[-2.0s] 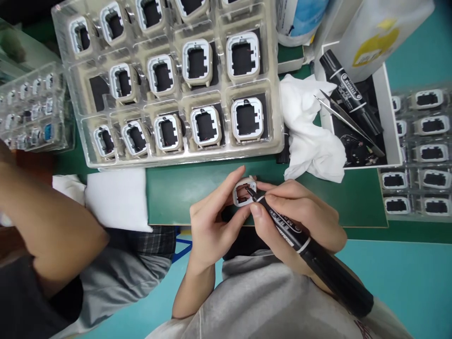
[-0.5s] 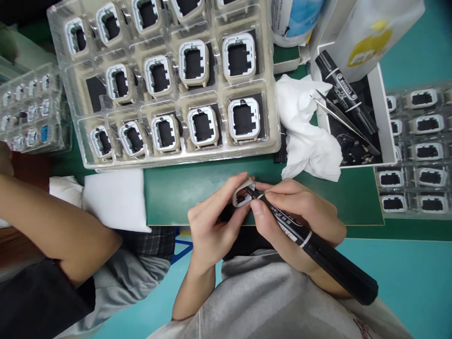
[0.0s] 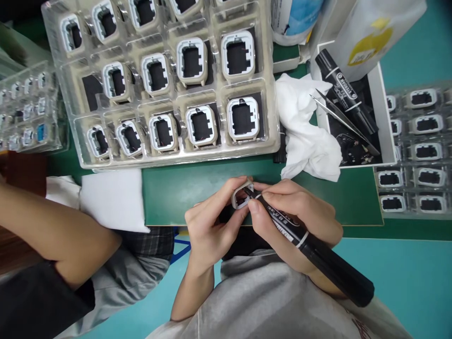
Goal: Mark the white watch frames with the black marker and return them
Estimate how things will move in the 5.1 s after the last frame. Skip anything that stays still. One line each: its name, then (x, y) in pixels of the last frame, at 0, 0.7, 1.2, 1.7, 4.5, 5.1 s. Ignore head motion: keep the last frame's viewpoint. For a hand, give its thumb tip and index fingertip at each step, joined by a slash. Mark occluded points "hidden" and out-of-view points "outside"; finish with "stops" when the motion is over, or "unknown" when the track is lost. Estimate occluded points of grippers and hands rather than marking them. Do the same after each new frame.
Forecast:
black marker: (308, 245) (313, 252) (314, 258) (313, 254) (311, 200) (312, 207)
white watch frame: (243, 195) (241, 194) (240, 191) (243, 193) hidden (85, 86)
white watch frame: (117, 81) (117, 81) (117, 81) (117, 81) (136, 68) (220, 182)
left hand: (249, 201)/(247, 177) (261, 211)/(240, 175) (256, 208)/(243, 170) (262, 209)/(242, 167) (142, 87)/(123, 58) (254, 204)/(228, 159)
right hand: (251, 202)/(253, 209) (252, 208)/(254, 213) (247, 213)/(256, 220) (250, 210)/(254, 214) (272, 192)/(276, 184) (276, 189)/(275, 192)

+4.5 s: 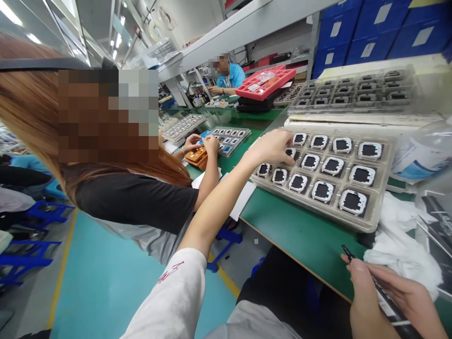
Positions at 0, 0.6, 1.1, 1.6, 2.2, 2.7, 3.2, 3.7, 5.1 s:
black marker: (385, 301) (386, 307) (398, 338) (381, 309) (379, 307) (377, 305) (377, 310) (379, 312) (376, 308)
white watch frame: (290, 153) (307, 226) (318, 240) (320, 244) stops
left hand: (288, 161)/(290, 150) (333, 253)/(318, 217) (334, 263)/(324, 235) (326, 257)/(322, 240) (322, 254)/(326, 238) (320, 251)/(324, 239) (319, 252)/(324, 239) (327, 259)/(325, 239) (320, 254)/(325, 240)
right hand: (342, 264)/(345, 264) (348, 263)/(343, 268) (334, 262)/(335, 269) (332, 253)/(336, 255) (331, 252)/(335, 253) (330, 250)/(335, 256) (328, 254)/(335, 254) stops

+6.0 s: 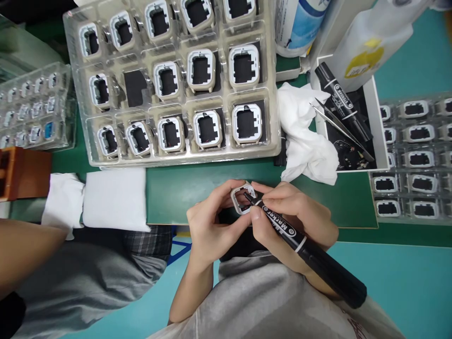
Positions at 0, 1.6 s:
black marker: (305, 249) (308, 259)
left hand: (260, 207)/(247, 185) (268, 218)/(243, 186)
right hand: (253, 207)/(255, 218) (248, 218)/(256, 227)

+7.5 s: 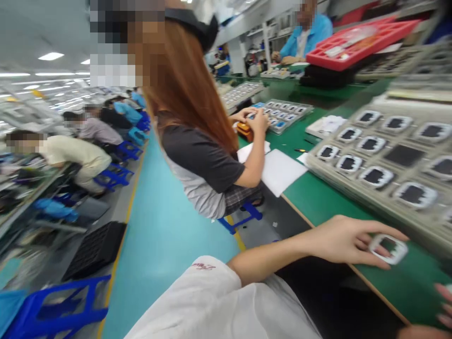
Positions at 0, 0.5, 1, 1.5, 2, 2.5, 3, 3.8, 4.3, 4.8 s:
white watch frame: (388, 249) (379, 250) (383, 255) (383, 254) (383, 255) (379, 256) (380, 256) (386, 248) (381, 252) (381, 253)
left hand: (409, 285)/(417, 255) (390, 272)/(387, 247) (382, 270)/(403, 254) (383, 271)/(403, 254) (378, 267)/(401, 252) (377, 266)/(389, 251) (377, 266)/(391, 252) (408, 283)/(393, 245) (382, 270)/(399, 250) (376, 266)/(400, 250)

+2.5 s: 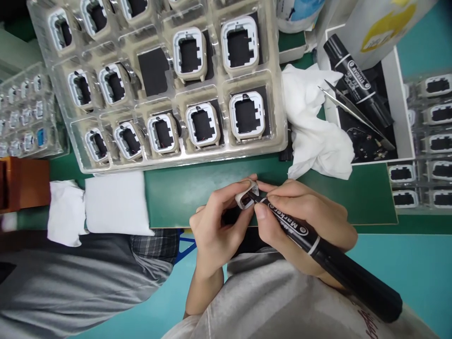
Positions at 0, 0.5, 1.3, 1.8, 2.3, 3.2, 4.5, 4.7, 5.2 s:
left hand: (254, 202)/(247, 186) (254, 202)/(247, 186) (269, 210)/(242, 180) (257, 205)/(247, 181) (253, 205)/(247, 183) (251, 203)/(248, 186) (271, 217)/(247, 182) (266, 213)/(246, 182) (257, 206)/(247, 183)
right hand: (256, 204)/(261, 216) (258, 203)/(263, 218) (262, 213)/(266, 205) (252, 206)/(255, 221) (251, 206)/(257, 217) (254, 205)/(258, 217) (257, 210)/(266, 224) (254, 208)/(261, 225) (254, 208)/(258, 216)

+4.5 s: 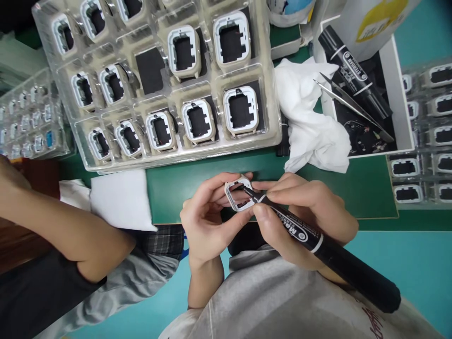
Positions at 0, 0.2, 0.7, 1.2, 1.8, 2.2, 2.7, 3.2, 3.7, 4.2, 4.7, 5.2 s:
black marker: (321, 246) (313, 246) (312, 241) (312, 241) (314, 242) (315, 242) (323, 246) (326, 252) (324, 254) (325, 256) (325, 262) (325, 261)
left hand: (268, 211)/(243, 176) (263, 208)/(242, 177) (255, 201)/(244, 178) (252, 201)/(243, 180) (251, 200)/(245, 181) (251, 200)/(245, 181) (266, 216)/(242, 178) (269, 222)/(239, 184) (265, 222)/(238, 179) (263, 219)/(244, 171) (257, 210)/(245, 173) (262, 209)/(243, 175)
right hand: (253, 204)/(260, 216) (250, 202)/(255, 217) (250, 202)/(252, 208) (250, 199)/(253, 210) (251, 198)/(254, 209) (250, 200)/(252, 211) (256, 205)/(258, 213) (252, 213)/(258, 223) (251, 214)/(258, 225) (251, 221)/(262, 230) (248, 227)/(259, 236) (251, 220)/(258, 226)

